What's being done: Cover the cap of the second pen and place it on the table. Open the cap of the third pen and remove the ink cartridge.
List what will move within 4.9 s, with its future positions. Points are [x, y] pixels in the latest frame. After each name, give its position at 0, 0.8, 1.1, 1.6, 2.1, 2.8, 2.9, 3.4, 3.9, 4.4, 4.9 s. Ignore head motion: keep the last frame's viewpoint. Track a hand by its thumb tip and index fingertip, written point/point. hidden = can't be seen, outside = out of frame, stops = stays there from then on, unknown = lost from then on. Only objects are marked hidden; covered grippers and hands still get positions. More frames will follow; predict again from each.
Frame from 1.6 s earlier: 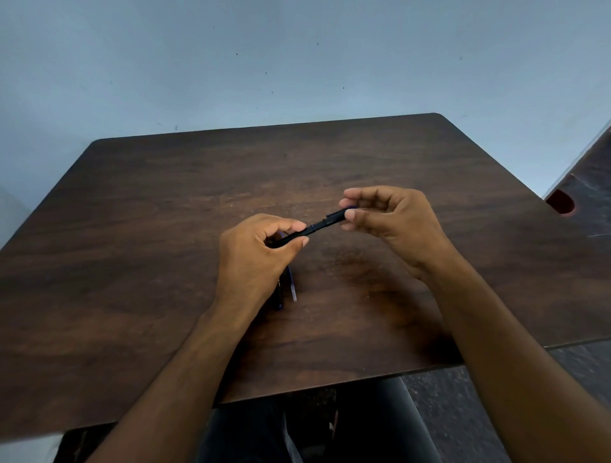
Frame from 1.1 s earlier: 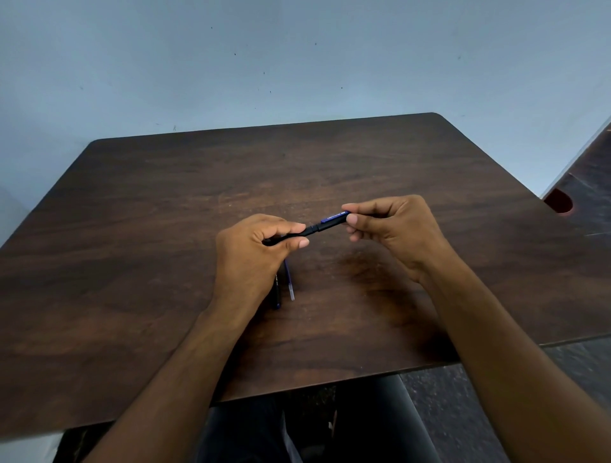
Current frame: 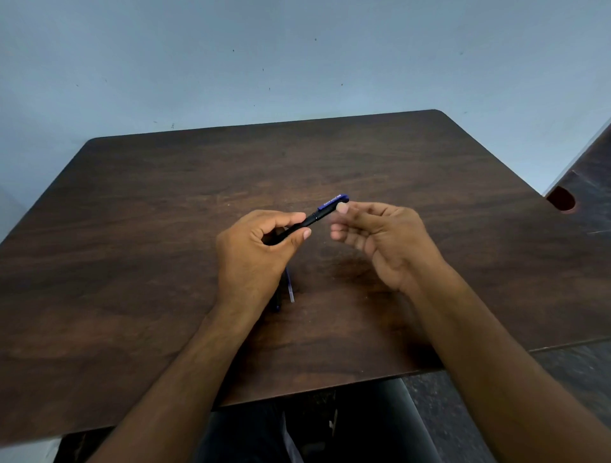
black capped pen with blue clip: [307, 221] [356, 263] [358, 262] [360, 262] [359, 259] [360, 258] [367, 283] stops
black pen barrel: [277, 299] [277, 299] [273, 285] [297, 281] [290, 282] [283, 278] [288, 273] [298, 253] [327, 244] [328, 230] [336, 239]
black pen cap with blue clip: hidden [267, 232] [270, 234] [292, 233] [289, 235] [288, 228] [294, 221] [291, 191] [290, 209] [293, 204] [283, 203]
blue ink cartridge: [289, 282] [289, 282] [289, 282] [306, 266] [312, 264] stops
left hand: [307, 229]/[301, 211] [268, 233]/[270, 232] [279, 237]/[273, 236] [302, 235]/[286, 226] [300, 237]/[283, 234] [292, 234]/[285, 230] [297, 229]/[292, 229] [292, 210]/[289, 207] [286, 207]/[287, 207] [287, 204]/[291, 200] [272, 198]/[274, 198]
right hand: [339, 210]/[338, 210] [348, 241]/[355, 247] [347, 237]/[358, 244] [337, 239]/[355, 240] [337, 238]/[354, 237] [340, 215]/[349, 227] [326, 211]/[332, 224] [298, 218]/[288, 227] [305, 219]/[302, 231] [311, 209]/[302, 217] [317, 211]/[304, 228]

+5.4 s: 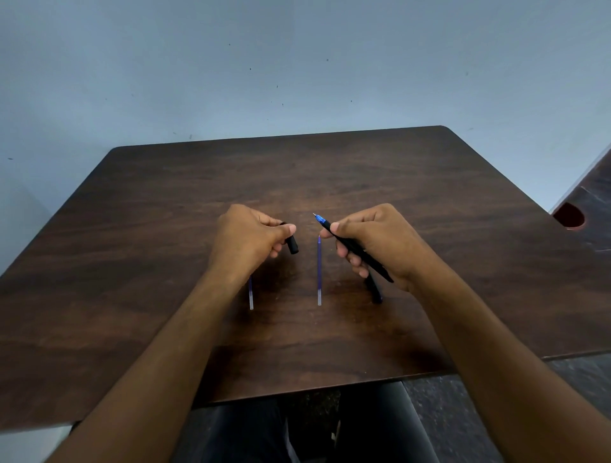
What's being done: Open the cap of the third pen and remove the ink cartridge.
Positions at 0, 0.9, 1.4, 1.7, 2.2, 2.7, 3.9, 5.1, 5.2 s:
black pen barrel: [368, 259] [368, 259] [363, 261] [350, 255] [347, 244] stops
black and blue pen tip section: [326, 223] [329, 224] [324, 222] [318, 219] [313, 205] [314, 205] [309, 207] stops
left hand: [293, 224]/[286, 227] [301, 232]/[285, 235] [314, 219]/[308, 210] [312, 214]/[319, 211] [313, 202]/[317, 202] [310, 206]/[320, 197] [310, 206]/[315, 197] [314, 197]/[307, 207] [314, 200]/[312, 199]
right hand: [335, 226]/[322, 239] [341, 230]/[327, 239] [336, 229]/[320, 238] [327, 226]/[313, 236] [327, 224]/[317, 237] [328, 222]/[319, 233] [325, 223]/[316, 234] [324, 218]/[318, 223] [325, 217]/[319, 221]

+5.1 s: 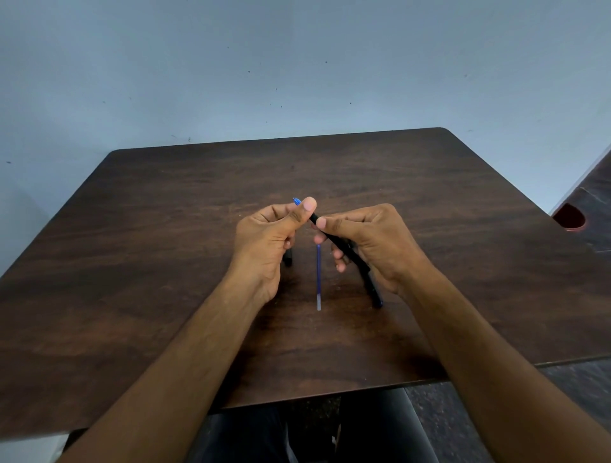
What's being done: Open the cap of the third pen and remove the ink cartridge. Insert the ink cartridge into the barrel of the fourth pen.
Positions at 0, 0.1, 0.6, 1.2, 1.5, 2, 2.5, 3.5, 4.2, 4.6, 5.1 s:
black pen barrel: [346, 248] [347, 248] [347, 249] [353, 252] [359, 252] [361, 250] [360, 255] [354, 256] [357, 262] [354, 261] [321, 258]
black and blue pen tip section: [306, 210] [307, 210] [305, 208] [298, 205] [283, 195] [286, 275] stops
blue ink cartridge: hidden hidden hidden [317, 223] [318, 220] [321, 217] [319, 224] [314, 219] [290, 208] [275, 229] [235, 274]
left hand: [313, 202]/[306, 212] [313, 205]/[311, 204] [312, 203]/[304, 207] [303, 196]/[296, 203] [285, 185]/[283, 194] [304, 259]/[285, 261] [306, 265]/[279, 270] [321, 220]/[318, 223] [271, 188]/[274, 193] [273, 198]/[270, 205] [247, 243]/[237, 253]
right hand: [323, 223]/[317, 228] [324, 222]/[318, 226] [323, 224]/[318, 228] [328, 226]/[322, 235] [334, 228]/[329, 238] [335, 227]/[330, 236] [333, 232]/[329, 244] [330, 230]/[323, 237] [331, 236]/[328, 246] [329, 229]/[324, 241] [305, 236]/[294, 244]

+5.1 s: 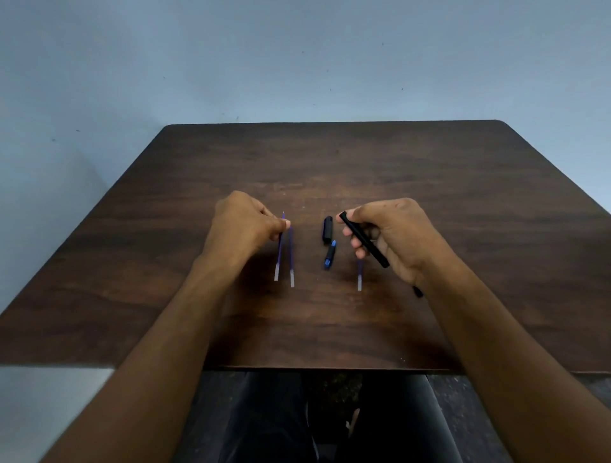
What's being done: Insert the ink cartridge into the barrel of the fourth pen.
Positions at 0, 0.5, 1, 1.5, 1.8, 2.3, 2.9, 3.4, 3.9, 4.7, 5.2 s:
black pen barrel: [365, 240] [359, 245] [349, 244] [343, 236] [334, 225] [332, 228] [331, 229] [331, 230] [331, 230] [336, 225] [333, 225]
blue ink cartridge: [360, 271] [360, 271] [360, 271] [360, 271] [360, 271] [367, 257] [405, 190] [409, 188] [410, 190] [393, 195] [382, 197]
blue ink cartridge: [280, 247] [278, 255] [273, 287] stops
left hand: [291, 219]/[281, 228] [294, 230]/[278, 237] [307, 215]/[293, 226] [360, 224]/[351, 220] [345, 221]/[338, 214] [344, 223]/[338, 218] [338, 230]/[334, 219] [340, 230]/[337, 219] [339, 230]/[337, 221] [343, 225]/[342, 214] [339, 224]/[339, 214]
right hand: [350, 217]/[339, 223] [340, 220]/[338, 229] [343, 216]/[344, 222] [359, 206]/[361, 213] [351, 239]/[369, 248] [349, 245]/[370, 243] [400, 190]/[401, 196] [402, 189]/[402, 195] [402, 192]/[401, 197] [384, 198]/[385, 204] [371, 202]/[374, 211]

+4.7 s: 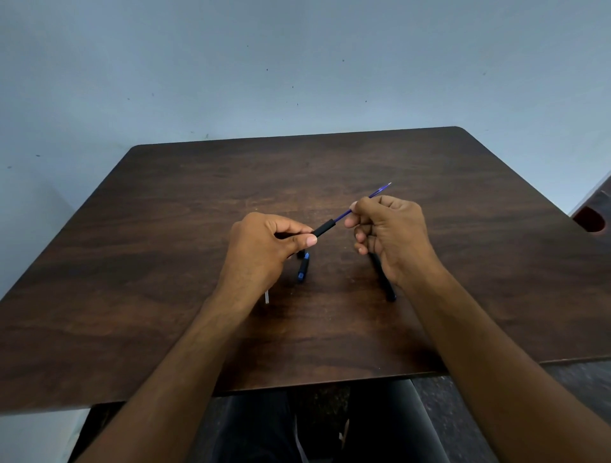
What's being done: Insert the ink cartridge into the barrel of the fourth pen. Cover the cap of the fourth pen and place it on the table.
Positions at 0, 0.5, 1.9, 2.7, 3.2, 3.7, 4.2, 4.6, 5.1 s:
black pen barrel: [307, 238] [305, 238] [286, 232] [285, 232] [288, 233] stops
black and blue pen tip section: [304, 267] [304, 267] [298, 269] [317, 253] [365, 205] [350, 205] [358, 201] [349, 207] [348, 208]
blue ink cartridge: [356, 207] [345, 211] [319, 214] [320, 213] [325, 217] stops
left hand: [315, 238]/[313, 227] [310, 237]/[310, 226] [291, 237]/[293, 220] stops
right hand: [353, 209]/[353, 214] [340, 213]/[344, 222] [296, 251]/[321, 257] [311, 253]/[331, 264] [369, 204]/[361, 211] [357, 204]/[350, 210] [365, 201]/[357, 206] [355, 206]/[349, 211] [355, 207]/[348, 212]

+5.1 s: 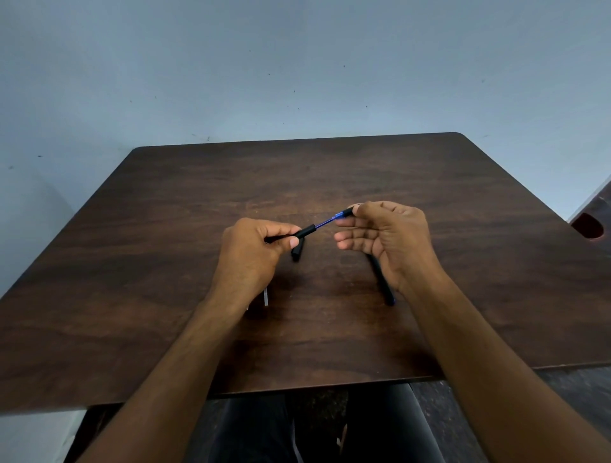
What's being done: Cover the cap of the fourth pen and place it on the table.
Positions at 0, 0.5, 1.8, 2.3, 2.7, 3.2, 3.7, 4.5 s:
black and blue pen tip section: [348, 211] [335, 217] [332, 227] [328, 222] [330, 227] [328, 224] [325, 226] [323, 225]
right hand: [355, 210]/[348, 214] [339, 217]/[334, 224] [334, 213]/[335, 238] [341, 217]/[337, 222] [336, 202]/[346, 240] [337, 212]/[340, 228] [331, 213]/[338, 229] [330, 209]/[347, 234]

